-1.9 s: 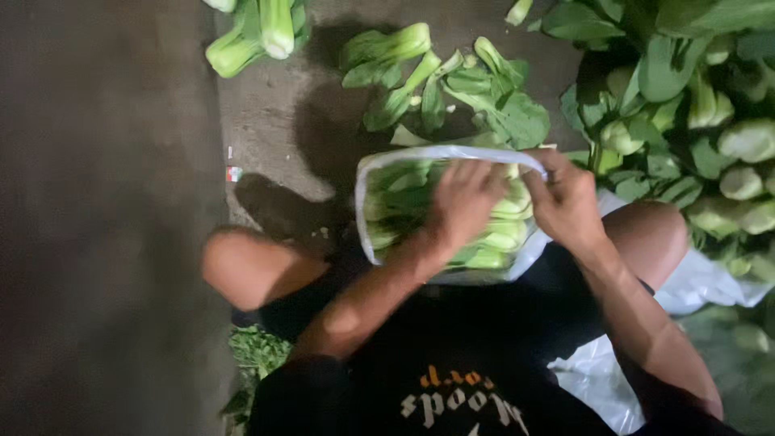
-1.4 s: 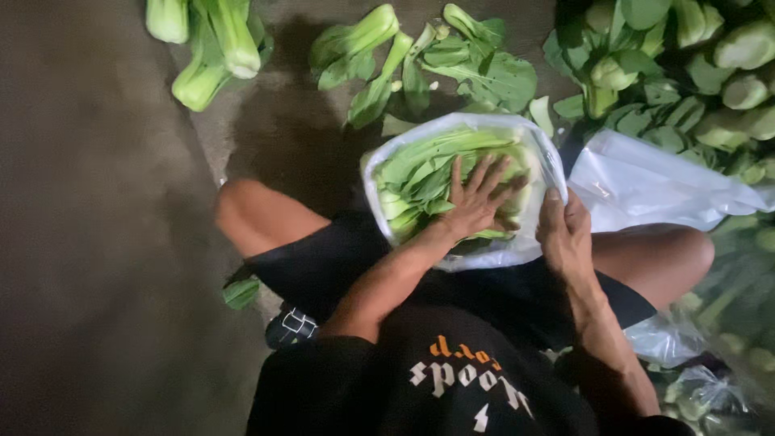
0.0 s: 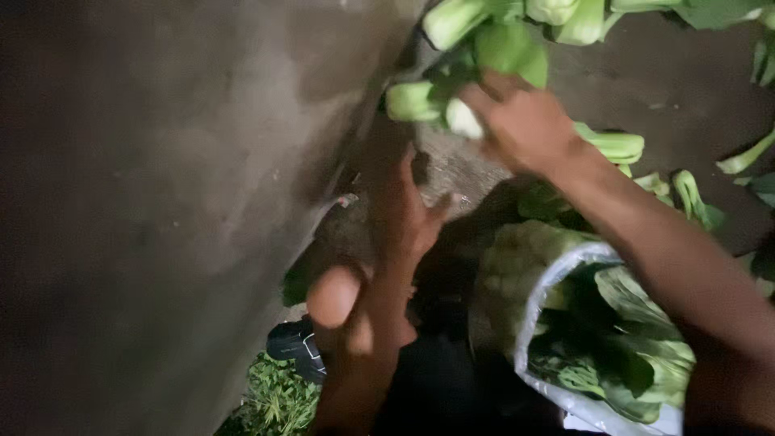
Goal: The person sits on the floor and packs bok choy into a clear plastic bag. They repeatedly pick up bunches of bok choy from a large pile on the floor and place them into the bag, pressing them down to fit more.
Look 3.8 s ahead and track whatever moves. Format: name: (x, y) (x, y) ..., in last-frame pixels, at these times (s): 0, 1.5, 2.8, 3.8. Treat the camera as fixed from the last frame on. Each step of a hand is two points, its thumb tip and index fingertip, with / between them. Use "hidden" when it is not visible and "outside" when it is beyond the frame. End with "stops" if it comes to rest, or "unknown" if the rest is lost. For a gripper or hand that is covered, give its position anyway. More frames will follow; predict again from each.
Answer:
bunch of bok choy heads: (466, 91) (435, 211) (497, 281) outside
small bok choy sprig: hidden (442, 40) (517, 118) (517, 118)
left hand: (458, 193)/(414, 146) (431, 227)/(422, 208) (412, 267)/(404, 245) outside/(638, 404)
right hand: (477, 137)/(457, 86) (465, 48)/outside (487, 17)/outside outside

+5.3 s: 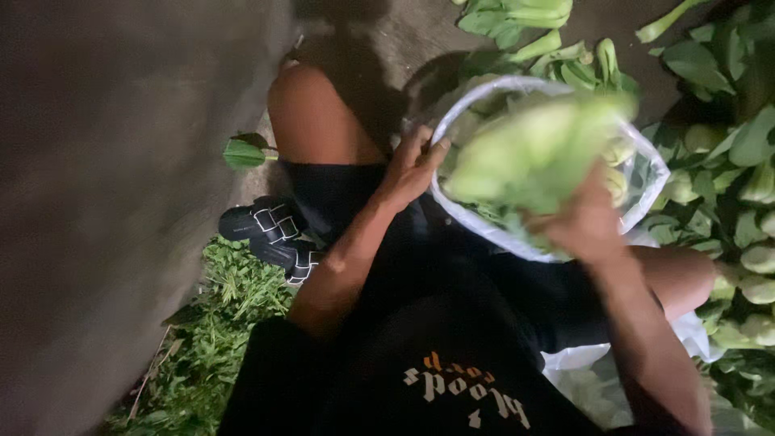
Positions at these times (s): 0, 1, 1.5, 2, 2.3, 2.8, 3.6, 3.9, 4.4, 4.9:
clear plastic bag of bok choy: (547, 167) (533, 176) (535, 166) (525, 179) (506, 173) (491, 186) (511, 196) (539, 189) (524, 215) (524, 215)
bunch of bok choy heads: (533, 151) (515, 189) (546, 158) (542, 171) (533, 187) stops
leafy bok choy head: (518, 15) (518, 15) (518, 15) (518, 15) (518, 15) (518, 15) (518, 15) (518, 15) (516, 28) outside
left hand: (451, 147)/(441, 148) (527, 76)/(527, 73) (471, 132)/(458, 103) (435, 196)/(426, 176) (439, 233)/(439, 223) (424, 225)/(435, 212) (480, 234)/(532, 151) (504, 197)/(545, 145) (502, 55)/outside outside
right hand: (526, 220)/(587, 144) (509, 140)/(504, 101) (457, 198)/(487, 145) (459, 227)/(482, 178) (562, 239)/(585, 234) (563, 260)/(563, 264) (607, 233)/(618, 226) (673, 129)/(695, 111) (546, 34)/(550, 4) (493, 29)/outside

